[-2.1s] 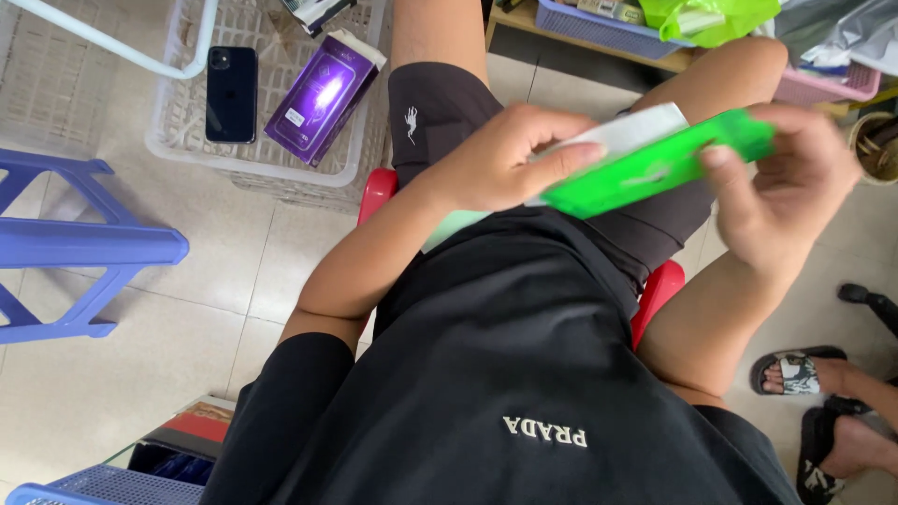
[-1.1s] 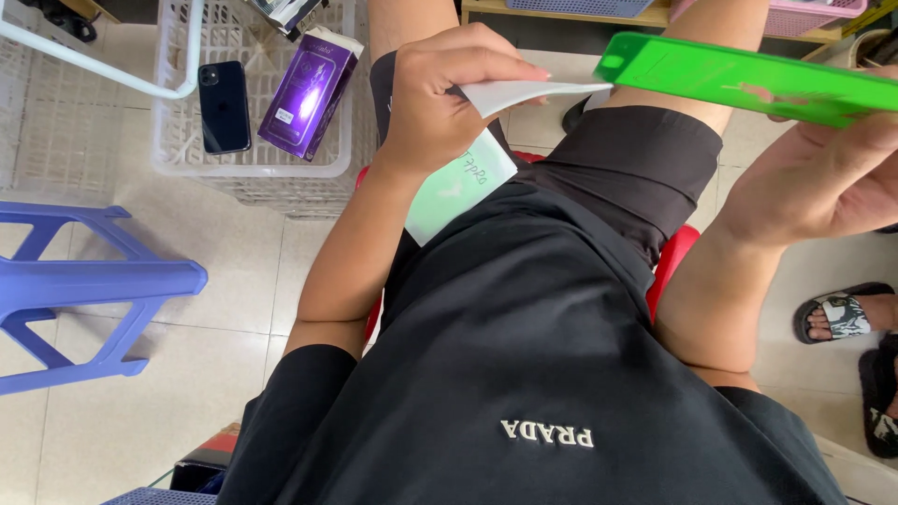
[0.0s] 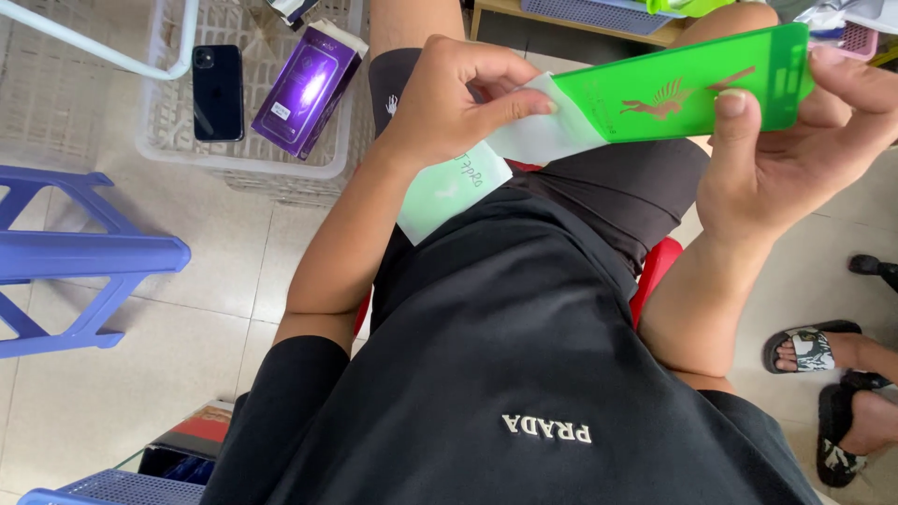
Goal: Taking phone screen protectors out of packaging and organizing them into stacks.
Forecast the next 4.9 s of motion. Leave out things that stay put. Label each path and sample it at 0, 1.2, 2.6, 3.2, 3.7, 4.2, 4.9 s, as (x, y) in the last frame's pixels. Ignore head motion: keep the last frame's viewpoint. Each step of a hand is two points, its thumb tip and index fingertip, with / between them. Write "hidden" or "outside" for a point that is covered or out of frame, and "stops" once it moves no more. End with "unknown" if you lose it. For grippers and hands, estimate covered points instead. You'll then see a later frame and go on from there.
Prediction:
green screen protector: (673, 95) (532, 124) (604, 107) (640, 147) (602, 140) hidden hidden
translucent white sleeve: (544, 129) (536, 121) (611, 103) (650, 151) (624, 148) (528, 160) hidden
purple box: (309, 91) (309, 91) (380, 11) (483, 109) (472, 151) (479, 171) (332, 78)
left hand: (543, 106)/(539, 92) (545, 134)/(544, 111) (426, 50)/outside (494, 139)/(495, 20) (475, 158)/(494, 60) (499, 230)/(508, 58) (355, 94)/(324, 13)
right hand: (733, 89)/(819, 73) (553, 144)/(578, 96) (642, 124)/(681, 95) (666, 213)/(722, 175) (608, 203)/(728, 133) (568, 325)/(660, 227) (482, 167)/(484, 118)

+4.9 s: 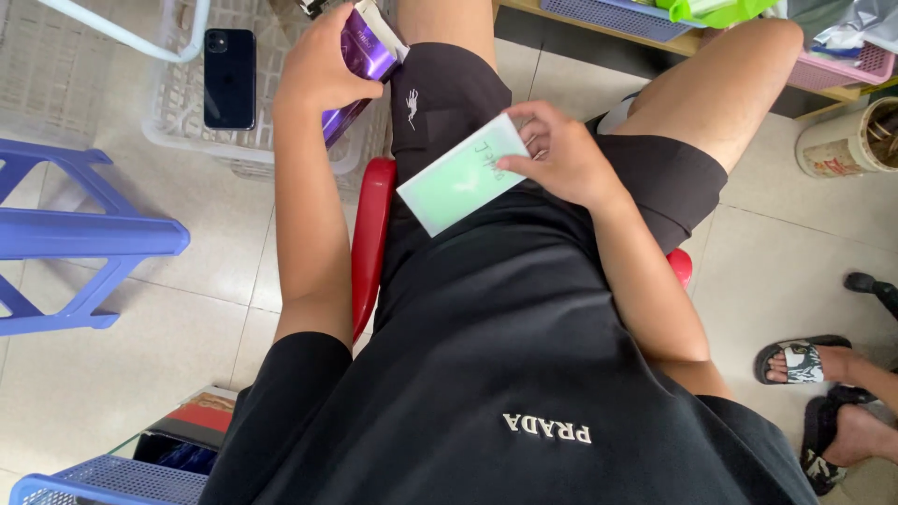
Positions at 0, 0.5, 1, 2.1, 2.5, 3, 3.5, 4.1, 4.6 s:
purple box: (359, 67) (352, 53) (345, 96) stops
white sleeve marked J7pro: (464, 175) (482, 159) (499, 145) (620, 269) (608, 240) (609, 224) (609, 232) (631, 198) (538, 91)
green screen protector: (463, 177) (479, 162) (494, 150) (619, 269) (608, 240) (609, 223) (605, 233) (687, 218) (609, 92)
left hand: (374, 86)/(350, 4) (378, 67)/outside (477, 34)/outside (601, 292)/(666, 219) (599, 277)/(659, 202) (588, 260)/(650, 196) (589, 274)/(656, 203) (611, 217)/(657, 208) (534, 78)/(619, 105)
right hand: (500, 166)/(504, 118) (521, 134)/(529, 111) (553, 105)/(561, 99) (697, 298)/(701, 227) (641, 273)/(675, 206) (639, 228)/(668, 188) (651, 220)/(658, 205) (791, 167)/(785, 153) (601, 235)/(645, 147)

